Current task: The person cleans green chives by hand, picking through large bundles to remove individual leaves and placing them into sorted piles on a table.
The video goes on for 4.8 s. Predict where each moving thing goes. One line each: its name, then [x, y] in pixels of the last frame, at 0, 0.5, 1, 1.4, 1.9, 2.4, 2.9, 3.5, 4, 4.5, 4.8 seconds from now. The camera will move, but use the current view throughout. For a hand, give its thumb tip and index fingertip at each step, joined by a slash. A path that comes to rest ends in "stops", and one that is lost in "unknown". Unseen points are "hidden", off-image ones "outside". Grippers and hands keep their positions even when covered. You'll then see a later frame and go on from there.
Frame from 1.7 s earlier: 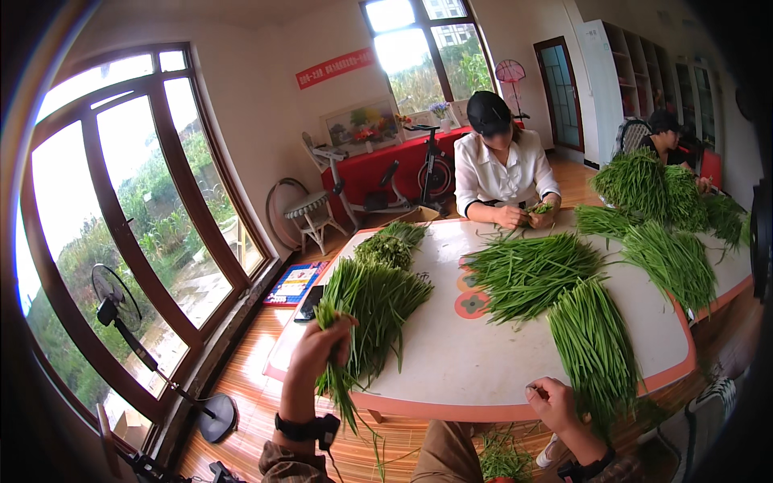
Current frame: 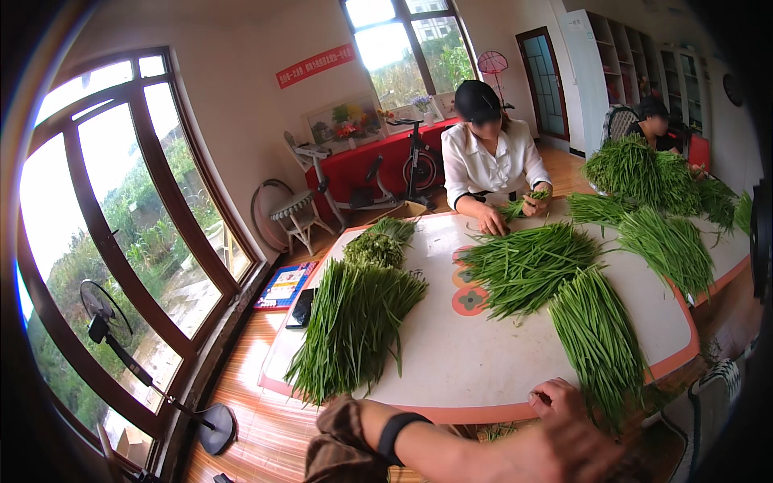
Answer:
left hand: outside/[617, 463] outside outside outside [409, 480]/outside [410, 478]/[409, 482] [410, 477]/[409, 479] [409, 476]/[409, 478] [413, 478]/[412, 478] [470, 437]/[477, 428] [534, 384]/[541, 379]
right hand: [538, 396]/[542, 395] [540, 393]/[543, 391] [532, 395]/[535, 393] [529, 398]/[533, 396] [530, 397]/[534, 395] [530, 398]/[534, 396] [530, 398]/[535, 396] [530, 398]/[534, 395] [530, 399]/[535, 397] [555, 391]/[557, 388] [567, 319]/[573, 319]

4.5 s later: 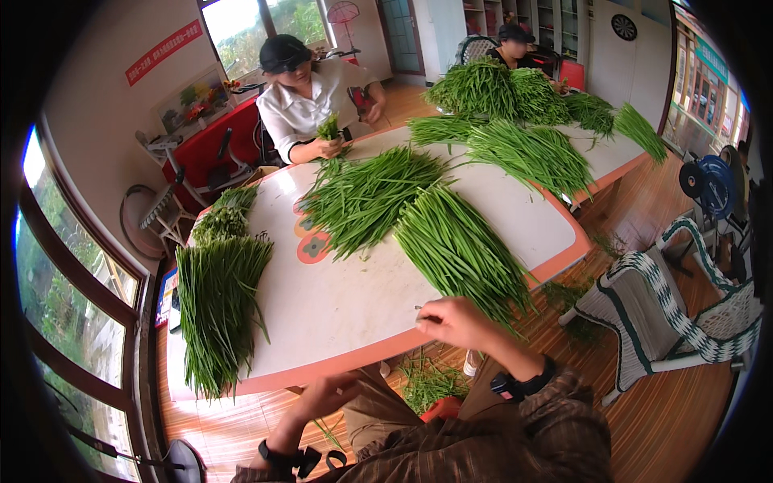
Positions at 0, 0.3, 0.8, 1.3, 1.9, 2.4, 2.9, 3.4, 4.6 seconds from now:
bunch of green chives: hidden hidden hidden [423, 272] [423, 295] [380, 297] [377, 322] [359, 326] [341, 330]
left hand: [358, 390]/[363, 378] [393, 321]/[401, 313] [407, 323]/[419, 318] [374, 285]/[382, 276] [377, 280]/[387, 273] [360, 273]/[375, 270] [343, 279]/[359, 272] [325, 287]/[341, 293] [311, 293]/[324, 293]
right hand: [420, 323]/[422, 318] [414, 245]/[422, 243] [413, 250]/[420, 245] [402, 265]/[400, 268] [399, 282]/[398, 284] [392, 295]/[395, 290] [393, 291]/[394, 291] [403, 279]/[410, 285] [399, 304]/[401, 300]

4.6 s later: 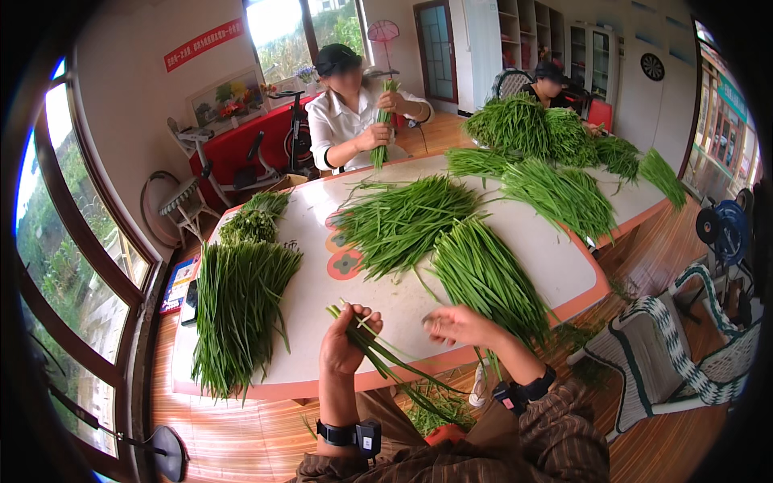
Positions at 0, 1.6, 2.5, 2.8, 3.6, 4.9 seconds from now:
bunch of green chives: [368, 347] [374, 354] [356, 366] [381, 379] [405, 362] [409, 373]
left hand: [343, 307]/[356, 309] [330, 306]/[338, 306] [315, 308]/[327, 302] [357, 313]/[371, 311] [386, 304]/[398, 299] [411, 324]/[413, 338]
right hand: [428, 327]/[428, 324] [431, 352]/[430, 357] [457, 293]/[465, 292] [451, 282]/[458, 280] [419, 310]/[421, 304] [420, 321]/[410, 319]

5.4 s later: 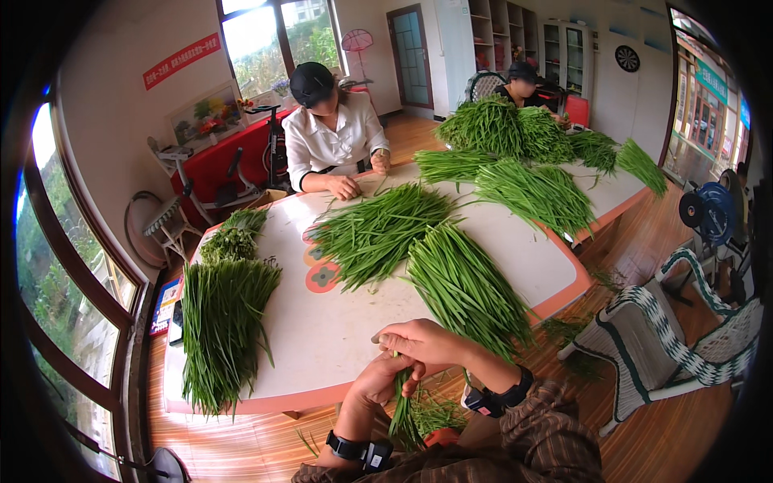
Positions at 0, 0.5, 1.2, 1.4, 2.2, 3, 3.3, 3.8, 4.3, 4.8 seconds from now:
bunch of green chives: [402, 396] [399, 386] [402, 377] [388, 370] [407, 365] [393, 368] [388, 376] [383, 384] [383, 387] [387, 379]
left hand: [412, 352]/[418, 360] [385, 334]/[397, 325] [383, 327]/[396, 326] [362, 322]/[375, 320] [393, 312]/[404, 312] [375, 321]/[389, 317] [394, 335]/[408, 340] [399, 344]/[407, 351] [388, 338]/[402, 343] [371, 327]/[380, 321]
right hand: [386, 341]/[380, 339] [439, 304]/[447, 302] [406, 328]/[408, 323] [425, 304]/[434, 301] [414, 333]/[419, 332] [398, 339]/[402, 336] [409, 317]/[401, 309] [412, 337]/[416, 335] [422, 291]/[420, 295] [416, 299]/[419, 291]

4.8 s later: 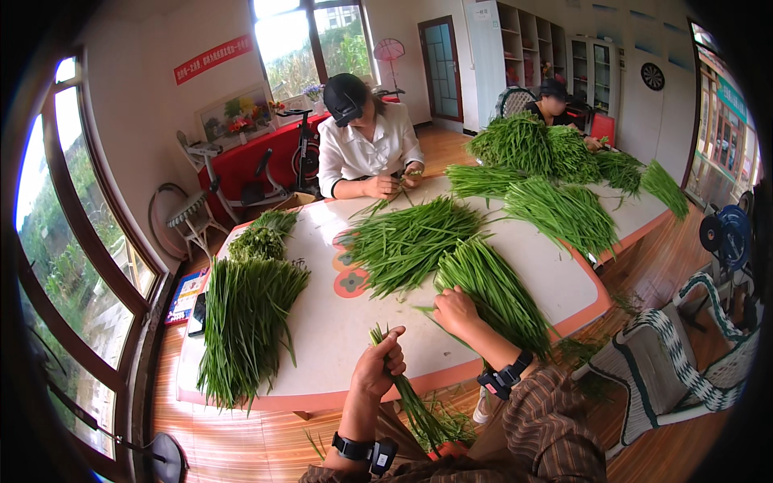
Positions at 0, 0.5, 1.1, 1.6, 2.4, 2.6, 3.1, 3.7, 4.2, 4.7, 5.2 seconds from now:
bunch of green chives: [405, 388] [417, 370] [366, 368] [398, 377] [383, 372] [387, 378] [411, 375] [411, 375] [409, 378] [431, 390] [434, 402]
left hand: [392, 336]/[402, 331] [414, 318]/[420, 311] [323, 320]/[336, 325] [373, 324]/[385, 319] [352, 322]/[362, 322] [380, 324]/[389, 327] [393, 320]/[401, 314] [400, 326]/[411, 323] [403, 327]/[413, 325] [434, 353]/[445, 361] [435, 353]/[446, 357]
right hand: [436, 311]/[440, 304] [422, 323]/[422, 322] [442, 333]/[441, 318] [437, 317]/[439, 311] [445, 317]/[452, 316] [446, 310]/[457, 308] [433, 317]/[438, 314] [419, 346]/[421, 345] [417, 352]/[420, 350] [414, 330]/[410, 314] [437, 310]/[442, 311]

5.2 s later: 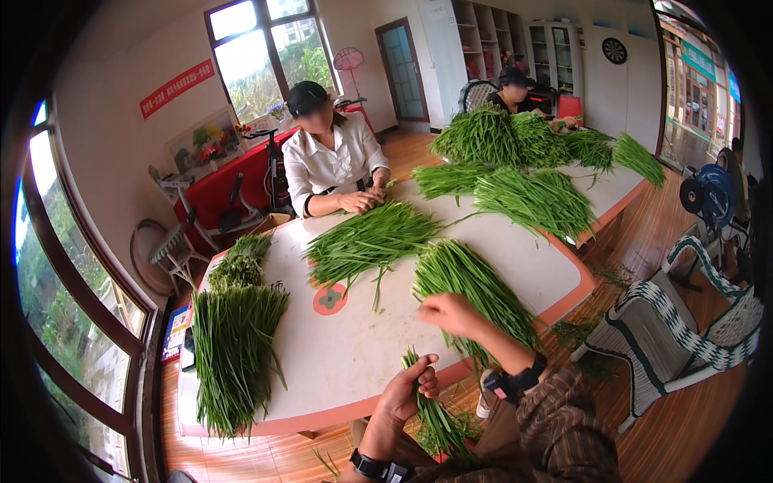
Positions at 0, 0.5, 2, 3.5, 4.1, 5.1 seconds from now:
bunch of green chives: [429, 407] [424, 403] [414, 370] [413, 364] [405, 365] [401, 378]
left hand: [422, 358]/[434, 361] [418, 360]/[429, 358] [387, 327]/[389, 320] [395, 317]/[400, 310] [381, 319]/[388, 314] [391, 331]/[400, 334]
right hand: [419, 316]/[425, 316] [441, 297]/[444, 284] [409, 325]/[414, 319] [408, 313]/[408, 312] [404, 326]/[405, 328] [401, 320]/[400, 318]

